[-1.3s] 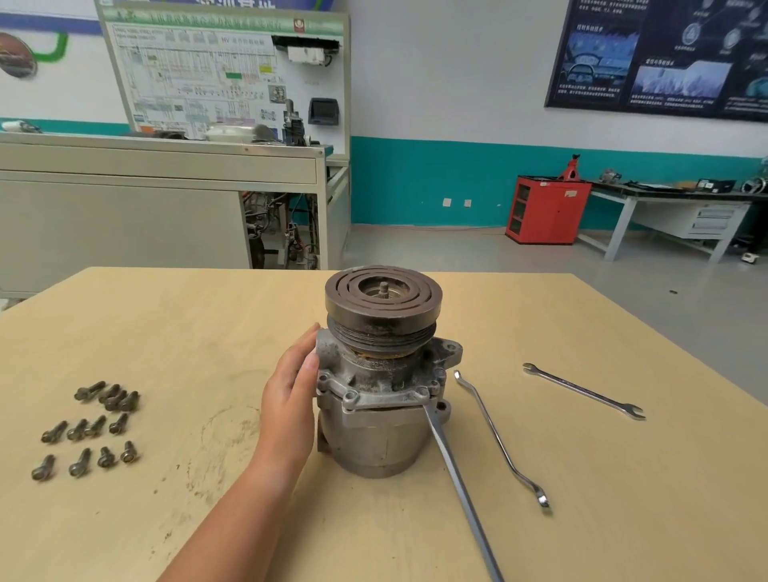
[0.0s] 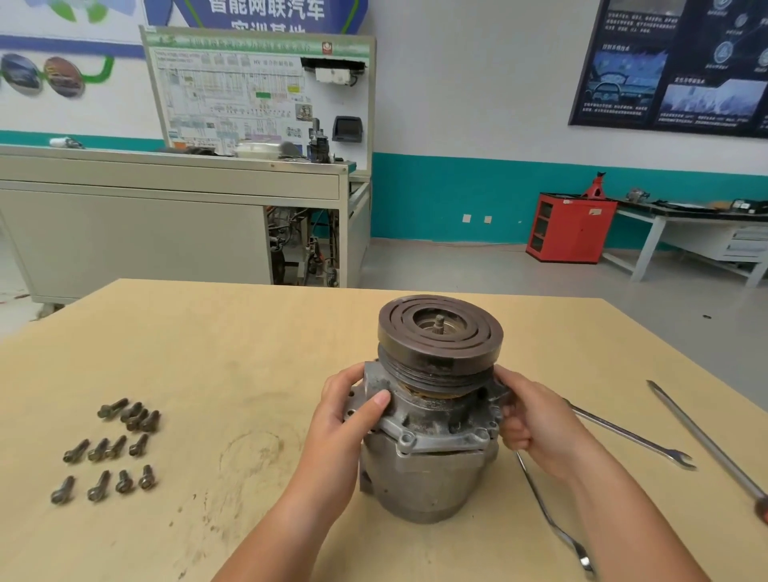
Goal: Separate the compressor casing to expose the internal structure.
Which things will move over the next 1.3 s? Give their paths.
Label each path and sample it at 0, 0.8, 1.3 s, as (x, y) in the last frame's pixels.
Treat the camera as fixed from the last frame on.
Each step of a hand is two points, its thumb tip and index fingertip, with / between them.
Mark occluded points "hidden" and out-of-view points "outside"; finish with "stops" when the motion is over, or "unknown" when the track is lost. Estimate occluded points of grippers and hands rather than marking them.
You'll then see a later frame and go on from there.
compressor front housing with pulley: (434, 378) (476, 363) (260, 469)
left hand: (393, 402)/(391, 371) (427, 377)/(420, 349) (166, 495)/(212, 405)
right hand: (490, 367)/(504, 406) (545, 339)/(558, 385) (399, 432)/(390, 527)

